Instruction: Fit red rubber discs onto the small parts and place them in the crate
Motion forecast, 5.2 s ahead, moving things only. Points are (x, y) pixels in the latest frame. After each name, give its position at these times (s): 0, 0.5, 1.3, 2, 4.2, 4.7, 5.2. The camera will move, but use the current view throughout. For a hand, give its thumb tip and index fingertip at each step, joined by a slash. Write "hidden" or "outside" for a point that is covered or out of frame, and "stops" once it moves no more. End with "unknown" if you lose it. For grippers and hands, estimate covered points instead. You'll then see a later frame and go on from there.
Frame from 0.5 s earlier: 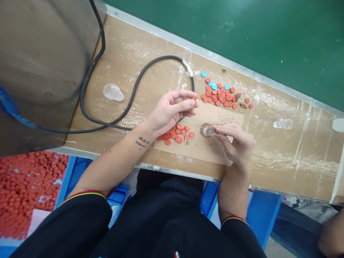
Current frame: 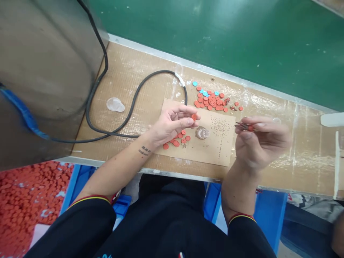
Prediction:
red rubber disc: (194, 118) (201, 129) (201, 132) (202, 131) (252, 195) (252, 195) hidden
small red and metal pronged part: (246, 127) (217, 131) (209, 133) (207, 133) (252, 196) (253, 196) hidden
left hand: (195, 122)/(194, 114) (203, 131)/(200, 125) (204, 138)/(198, 134) (207, 144)/(199, 134) unknown
right hand: (236, 131)/(246, 128) (213, 135)/(221, 131) (204, 138)/(216, 136) (203, 138)/(211, 136) (255, 189)/(255, 190) (255, 191)/(256, 191) (268, 203)/(267, 203)

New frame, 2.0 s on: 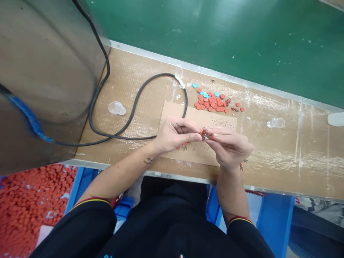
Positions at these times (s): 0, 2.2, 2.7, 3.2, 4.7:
red rubber disc: (202, 133) (257, 197) (258, 197) hidden hidden
small red and metal pronged part: (207, 134) (258, 198) (259, 198) hidden hidden
right hand: (203, 140)/(211, 137) (260, 192)/(260, 192) (261, 193)/(261, 193) (275, 206)/(273, 206) (221, 130)/(219, 128)

